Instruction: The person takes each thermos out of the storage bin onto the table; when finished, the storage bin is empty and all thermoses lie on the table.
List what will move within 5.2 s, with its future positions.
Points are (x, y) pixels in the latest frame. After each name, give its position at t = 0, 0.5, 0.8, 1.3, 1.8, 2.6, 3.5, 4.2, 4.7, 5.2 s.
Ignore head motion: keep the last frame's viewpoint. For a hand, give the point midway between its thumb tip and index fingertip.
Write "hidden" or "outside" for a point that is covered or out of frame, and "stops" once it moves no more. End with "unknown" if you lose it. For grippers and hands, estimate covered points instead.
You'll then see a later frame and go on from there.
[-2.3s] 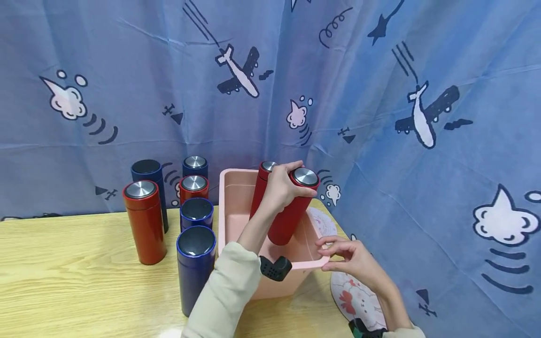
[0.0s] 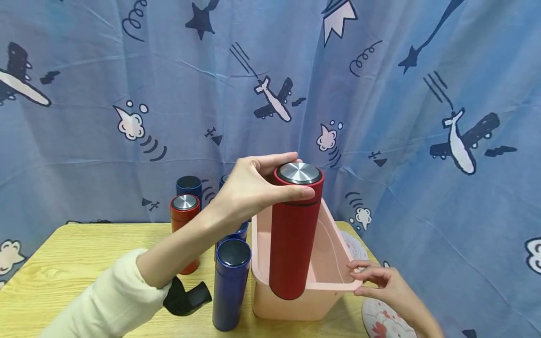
red thermos with silver lid: (294, 232) (281, 267) (271, 284) (265, 307) (234, 320) (189, 313) (163, 290) (160, 273) (174, 264) (181, 258)
left hand: (312, 171) (303, 211) (294, 240) (280, 282) (248, 297) (201, 292) (171, 256) (172, 238) (186, 230) (195, 224)

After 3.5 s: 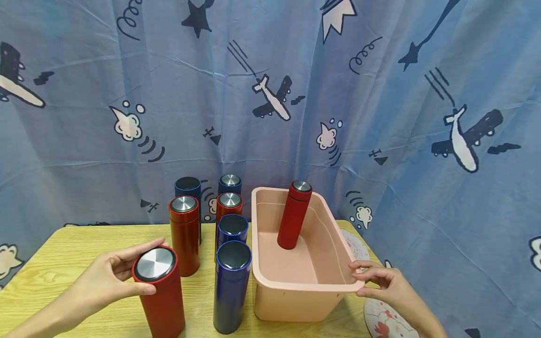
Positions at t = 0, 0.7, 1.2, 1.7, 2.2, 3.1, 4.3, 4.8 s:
red thermos with silver lid: (161, 294) (159, 277) (173, 267) (180, 261) stops
left hand: (170, 259) (171, 240) (185, 232) (194, 226) (192, 226) (185, 230) (183, 235) (323, 290)

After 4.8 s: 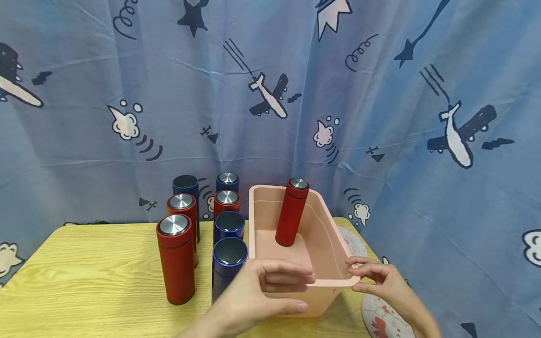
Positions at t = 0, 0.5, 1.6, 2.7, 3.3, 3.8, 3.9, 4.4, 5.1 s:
red thermos with silver lid: (292, 213) (292, 213) (292, 213) (296, 211) (297, 212) (302, 218) (304, 219) (313, 223) (313, 232)
left hand: (316, 284) (376, 245) (306, 170) (307, 185) (309, 187) (317, 190) (321, 190) (330, 194) (333, 202)

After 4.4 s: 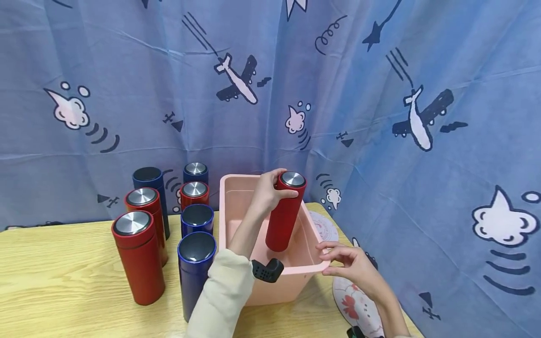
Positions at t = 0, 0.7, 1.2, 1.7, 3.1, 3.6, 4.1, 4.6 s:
red thermos with silver lid: (285, 212) (282, 223) (275, 232) (270, 228) (241, 267) (224, 282) (209, 298) (185, 308)
left hand: (302, 182) (304, 191) (297, 201) (286, 191) (257, 214) (241, 243) (222, 268) (195, 284)

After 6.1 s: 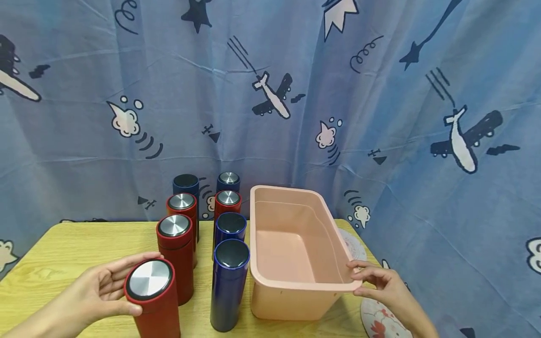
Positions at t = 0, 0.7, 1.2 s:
red thermos with silver lid: (155, 304) (163, 296) (173, 293)
left hand: (161, 275) (171, 264) (180, 258)

